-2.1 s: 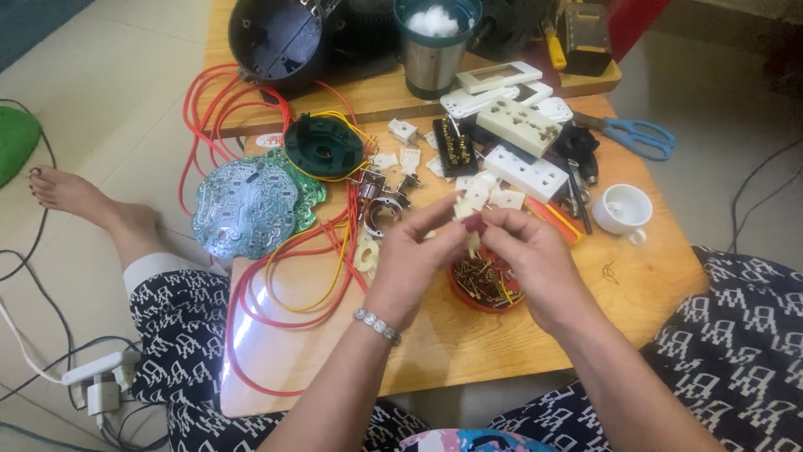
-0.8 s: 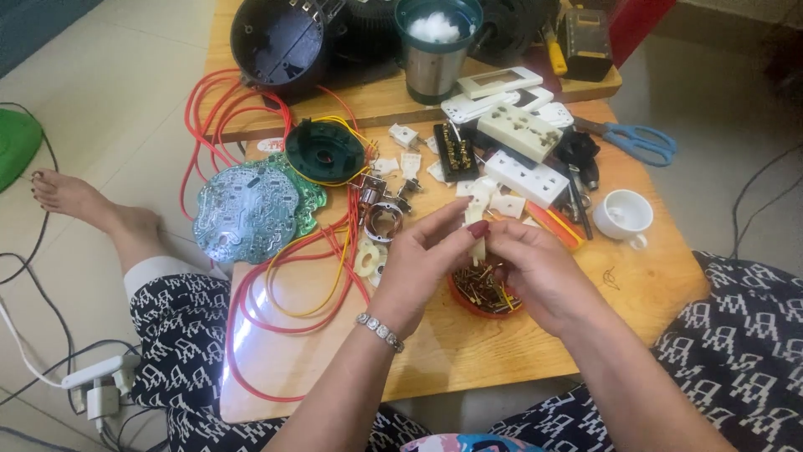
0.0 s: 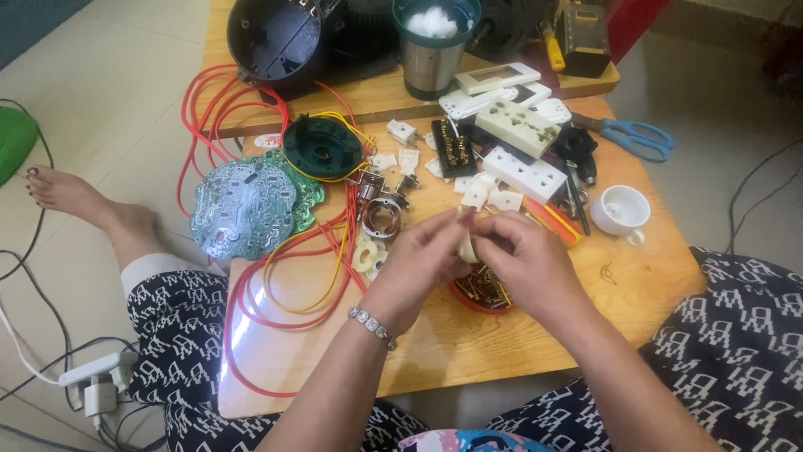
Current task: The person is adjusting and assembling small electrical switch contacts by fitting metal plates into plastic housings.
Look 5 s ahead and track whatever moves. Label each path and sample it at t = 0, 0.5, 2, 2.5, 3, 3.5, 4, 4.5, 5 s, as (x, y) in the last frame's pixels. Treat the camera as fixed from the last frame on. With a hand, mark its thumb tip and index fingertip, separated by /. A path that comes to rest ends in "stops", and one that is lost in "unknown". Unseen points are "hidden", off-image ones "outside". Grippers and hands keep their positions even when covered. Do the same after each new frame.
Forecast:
cream round plastic housing: (468, 247) (459, 230) (469, 227) (468, 237) (467, 240) (464, 233) (461, 244) (474, 233) (472, 233)
left hand: (467, 220)/(470, 217) (478, 239)/(455, 199) (479, 237)/(463, 221) (476, 228)/(463, 215) (471, 215)/(461, 221) (469, 228)/(454, 214) (445, 197)/(474, 261) (485, 258)/(472, 210) (471, 243)/(471, 189)
right hand: (471, 247)/(467, 238) (483, 246)/(473, 236) (478, 241)/(477, 234) (470, 242)/(474, 233) (478, 245)/(471, 230) (472, 245)/(473, 239) (474, 242)/(470, 235) (480, 250)/(484, 246) (476, 251)/(471, 254)

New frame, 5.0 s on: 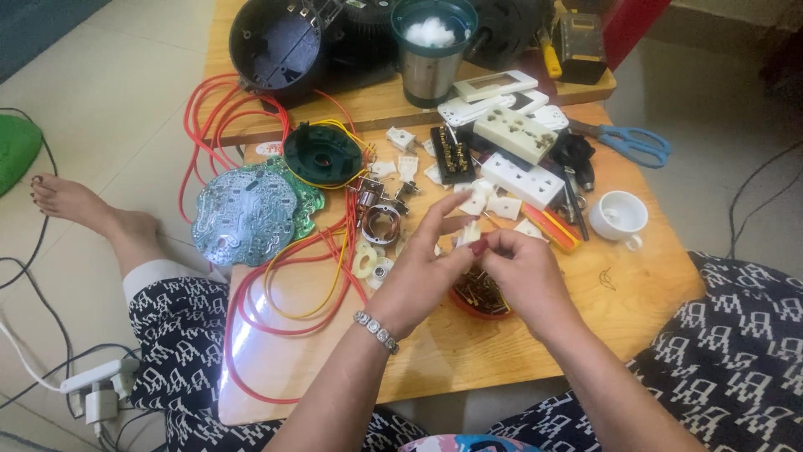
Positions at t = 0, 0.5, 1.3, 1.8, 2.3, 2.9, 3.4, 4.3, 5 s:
cream round plastic housing: (469, 237) (476, 249) (468, 267) (480, 253) (482, 238) (464, 218) (474, 224) (465, 218) (465, 216)
small white cotton wad: hidden hidden hidden hidden hidden (501, 211) (489, 202) (496, 206) (480, 212)
left hand: (468, 248)/(468, 194) (494, 275)/(484, 222) (468, 246)/(489, 230) (490, 274)/(489, 235) (498, 267)/(489, 198) (454, 215)/(457, 193) (469, 222)/(468, 200) (477, 225)/(455, 199) (488, 238)/(462, 200)
right hand: (473, 255)/(469, 259) (469, 250)/(469, 261) (473, 264)/(474, 263) (483, 267)/(481, 260) (478, 242)/(478, 243) (508, 209)/(502, 201) (500, 211)/(495, 197) (500, 218)/(492, 201) (483, 226)/(479, 206)

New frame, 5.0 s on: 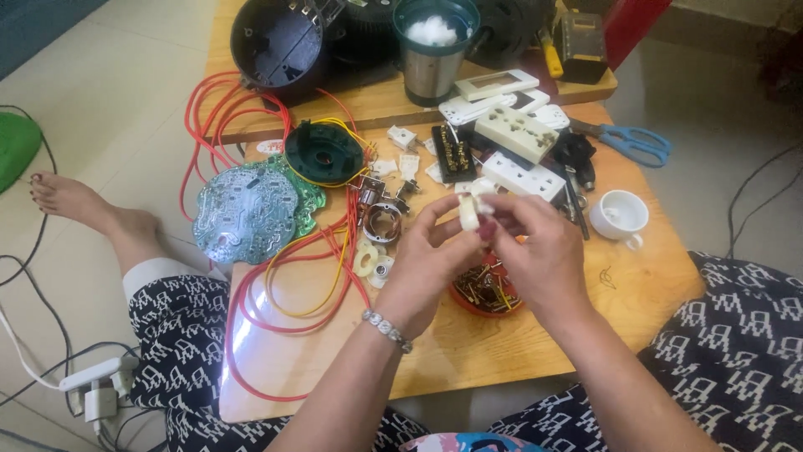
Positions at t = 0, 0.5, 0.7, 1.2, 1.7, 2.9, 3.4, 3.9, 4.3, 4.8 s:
cream round plastic housing: (468, 212) (464, 214) (463, 214) (463, 216) (472, 213) (474, 233) (469, 223) (483, 223) (465, 226) (460, 227)
left hand: (491, 234)/(464, 196) (477, 224)/(462, 204) (475, 234)/(450, 201) (475, 237)/(457, 195) (481, 235)/(467, 189) (486, 254)/(471, 209) (476, 239)/(465, 207) (501, 250)/(489, 195) (474, 237)/(468, 198) (463, 236)/(468, 204)
right hand: (486, 223)/(482, 203) (481, 220)/(473, 209) (479, 238)/(476, 226) (484, 232)/(479, 220) (479, 240)/(476, 228) (481, 262)/(473, 268) (474, 246)/(472, 255) (500, 218)/(488, 224) (475, 236)/(463, 238) (471, 241)/(461, 245)

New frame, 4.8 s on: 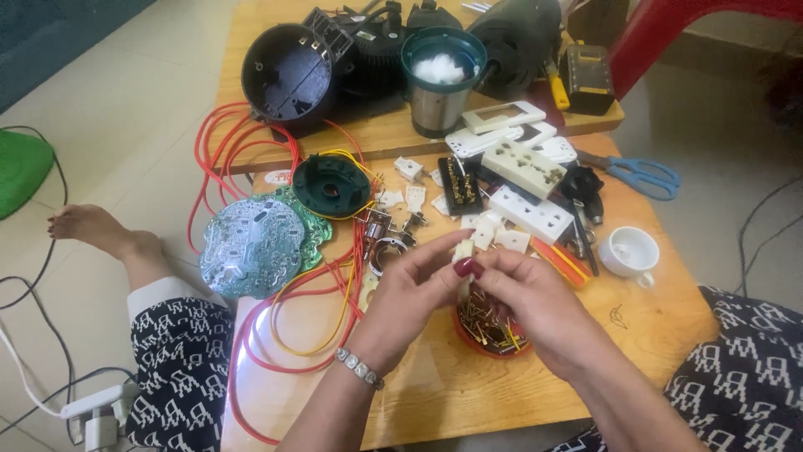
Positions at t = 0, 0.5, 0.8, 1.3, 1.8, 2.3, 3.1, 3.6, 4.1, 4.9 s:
cream round plastic housing: (463, 259) (474, 262) (467, 258) (473, 268) (468, 272) (472, 278) (463, 273) (462, 271) (461, 275) (431, 285)
left hand: (466, 270)/(471, 235) (484, 288)/(479, 238) (473, 266)/(464, 231) (473, 270)/(473, 238) (465, 266)/(468, 244) (471, 282)/(473, 253) (475, 294)/(465, 253) (464, 271)/(461, 261) (471, 289)/(454, 262) (414, 243)/(436, 270)
right hand: (474, 272)/(463, 276) (497, 265)/(485, 267) (476, 260)/(465, 252) (489, 266)/(476, 256) (477, 266)/(465, 262) (487, 275)/(472, 271) (481, 271)/(472, 264) (478, 275)/(474, 269) (490, 288)/(477, 281) (467, 266)/(460, 246)

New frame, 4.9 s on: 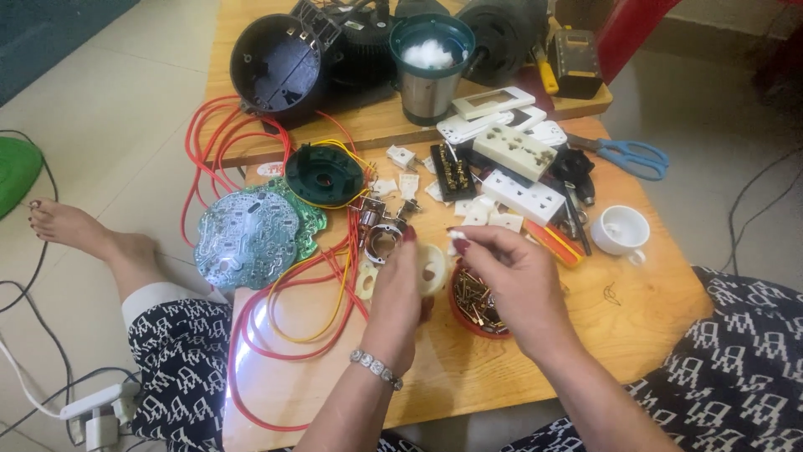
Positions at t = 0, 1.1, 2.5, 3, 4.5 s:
cream round plastic housing: (428, 270) (435, 280) (430, 290) (433, 290) (478, 253)
small white cotton wad: (457, 235) (445, 253) (432, 261) hidden (491, 234)
left hand: (410, 228)/(432, 256) (430, 251)/(444, 270) (419, 261)/(430, 266) (423, 261)/(438, 268) (480, 278)/(471, 230)
right hand: (462, 250)/(455, 231) (454, 262)/(449, 244) (442, 271)/(438, 259) (442, 268)/(442, 261) (504, 243)/(493, 231)

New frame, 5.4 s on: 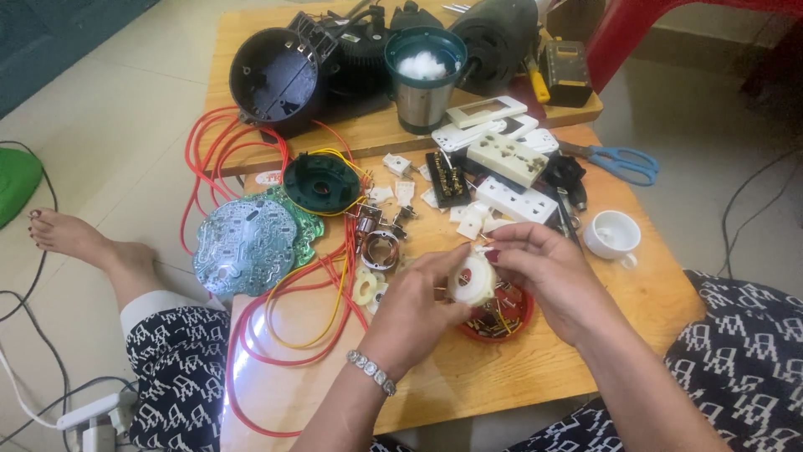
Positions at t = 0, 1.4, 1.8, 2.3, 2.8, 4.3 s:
cream round plastic housing: (472, 279) (451, 276) (451, 276) (452, 273) (467, 284) (442, 273)
small white cotton wad: (483, 251) (464, 258) (464, 258) (473, 250) (470, 252) (452, 257)
left hand: (464, 312)/(466, 242) (453, 307)/(441, 244) (453, 304)/(439, 247) (456, 304)/(440, 241) (461, 316)/(460, 239) (446, 300)/(436, 251)
right hand: (495, 258)/(490, 233) (478, 266)/(468, 251) (476, 265)/(466, 253) (489, 263)/(477, 237) (484, 261)/(475, 252) (465, 273)/(454, 251)

